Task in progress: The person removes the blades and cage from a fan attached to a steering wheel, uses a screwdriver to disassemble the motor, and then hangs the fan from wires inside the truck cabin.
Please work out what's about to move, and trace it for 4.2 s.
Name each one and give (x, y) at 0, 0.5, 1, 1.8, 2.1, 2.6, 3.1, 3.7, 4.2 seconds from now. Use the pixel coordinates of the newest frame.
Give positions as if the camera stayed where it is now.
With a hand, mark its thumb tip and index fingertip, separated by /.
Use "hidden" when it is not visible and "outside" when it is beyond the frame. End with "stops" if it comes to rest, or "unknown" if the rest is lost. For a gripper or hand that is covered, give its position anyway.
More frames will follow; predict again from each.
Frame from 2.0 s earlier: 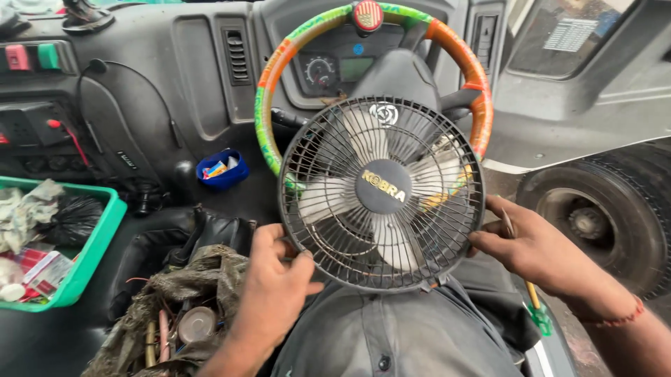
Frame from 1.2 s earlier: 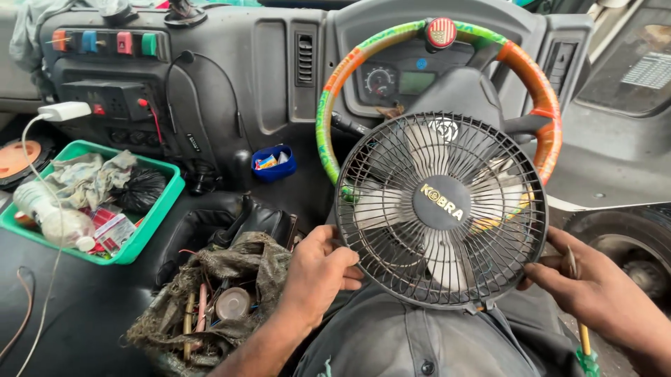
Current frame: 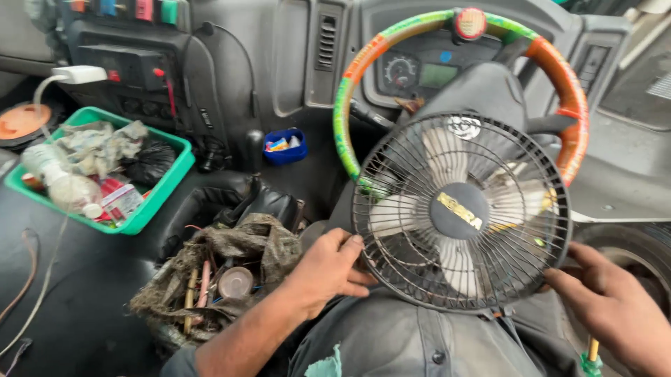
black caged Kobra fan: (460, 213) (464, 212) (466, 197) (490, 132) (512, 103) (514, 99) (500, 109) (490, 134) (483, 141)
long yellow screwdriver with green handle: (594, 341) (631, 336) (628, 349) (611, 280) (624, 250) (615, 266) (589, 287) (584, 305) (573, 309)
left hand: (361, 239)/(366, 250) (386, 275)/(391, 269) (408, 273)/(407, 252) (437, 183)/(424, 182) (445, 149)/(433, 151) (485, 173)/(427, 156) (463, 204)/(418, 169) (465, 227)/(466, 208) (462, 237)/(457, 215)
right hand: (551, 273)/(547, 253) (576, 269)/(578, 277) (561, 281)/(560, 279) (586, 189)/(589, 200) (602, 154)/(606, 165) (587, 170)/(575, 189) (546, 206)/(555, 202) (531, 227)/(534, 208) (519, 235)/(532, 210)

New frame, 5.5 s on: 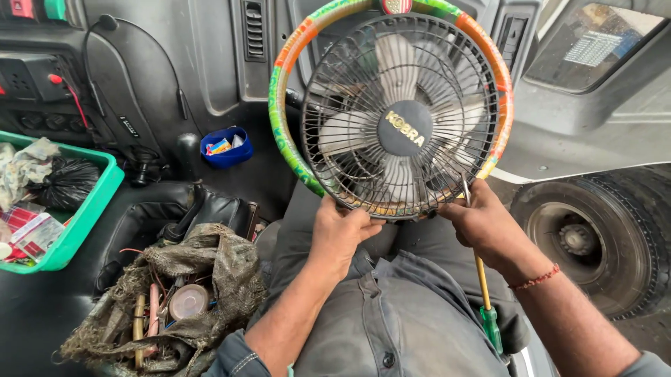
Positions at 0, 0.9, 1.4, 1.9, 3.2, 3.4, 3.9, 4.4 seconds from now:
black caged Kobra fan: (401, 119) (390, 107) (393, 111) (396, 106) (375, 114) (370, 117) (370, 123) (362, 122)
long yellow screwdriver with green handle: (479, 267) (482, 255) (479, 260) (477, 258) (514, 228) (501, 208) (495, 219) (497, 231)
left hand: (364, 210)/(358, 191) (378, 177)/(370, 169) (375, 179)/(371, 168) (371, 175)/(373, 167) (356, 172)/(356, 165) (352, 175)/(342, 164) (354, 174)/(292, 152) (334, 169)/(259, 144)
right hand: (440, 205)/(445, 189) (437, 194)/(434, 191) (438, 200)/(437, 198) (439, 202)/(438, 208) (491, 142)/(476, 156) (472, 126)/(463, 125) (468, 143)/(465, 131) (451, 165)/(455, 125)

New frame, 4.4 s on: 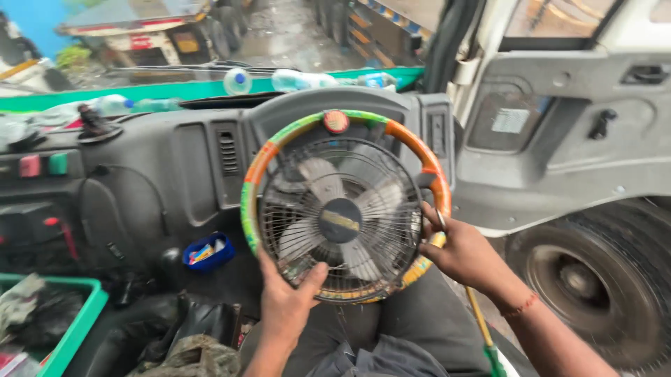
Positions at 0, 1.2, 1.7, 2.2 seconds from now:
black caged Kobra fan: (340, 218) (358, 214) (351, 211) (339, 213)
long yellow screwdriver with green handle: (472, 302) (489, 210) (482, 232) (464, 244)
left hand: (318, 262)/(258, 244) (306, 258)/(285, 221) (302, 238)/(280, 197) (357, 248)/(354, 226)
right hand: (421, 245)/(420, 209) (433, 198)/(431, 172) (429, 211)/(430, 191) (412, 219)/(416, 198)

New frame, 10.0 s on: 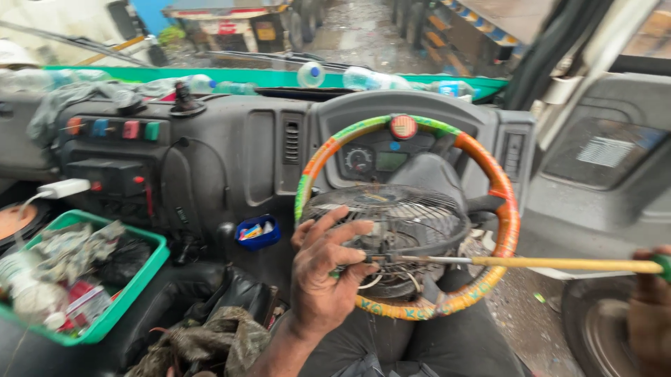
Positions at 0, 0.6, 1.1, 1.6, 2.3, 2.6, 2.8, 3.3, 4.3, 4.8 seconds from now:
black caged Kobra fan: (390, 228) (392, 233) (395, 230) (390, 229) (396, 233) (403, 233) (406, 245) (403, 252) (373, 291) (379, 305)
long yellow screwdriver with green handle: (566, 264) (593, 249) (602, 246) (599, 244) (616, 259) (603, 257) outside (543, 341) (522, 374) (520, 372)
left hand: (377, 264)/(357, 259) (382, 259)/(361, 254) (384, 259)/(366, 251) (382, 256)/(363, 250) (386, 261)/(367, 254) (390, 261)/(371, 246) (402, 289)/(381, 235) (400, 333)/(342, 246) (279, 270)/(297, 265) (282, 275)/(296, 265)
right hand: (634, 281)/(638, 260) outside outside outside outside outside outside (488, 259)/(480, 238) (471, 302)/(470, 292) (478, 309)/(473, 300)

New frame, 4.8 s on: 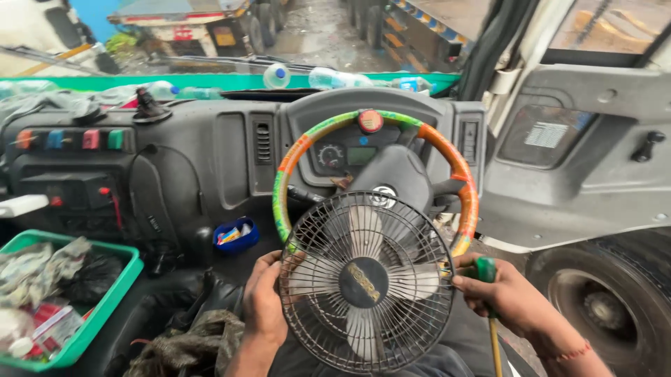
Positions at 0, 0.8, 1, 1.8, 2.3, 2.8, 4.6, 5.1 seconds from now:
black caged Kobra fan: (366, 282) (372, 290) (371, 291) (372, 258) (387, 212) (382, 195) (387, 189) (389, 186)
long yellow screwdriver with green handle: (493, 330) (502, 336) (501, 342) (497, 341) (518, 306) (515, 282) hidden (518, 272)
left hand: (274, 262)/(286, 252) (320, 289)/(292, 237) (320, 293)/(294, 242) (326, 268)/(294, 219) (348, 207)/(315, 180) (333, 260)/(306, 185) (378, 228)/(386, 211) (386, 226)/(380, 217)
right hand: (455, 279)/(450, 272) (457, 287)/(452, 247) (450, 287)/(452, 250) (442, 325)/(460, 242) (451, 280)/(471, 204) (452, 251)/(466, 189) unknown

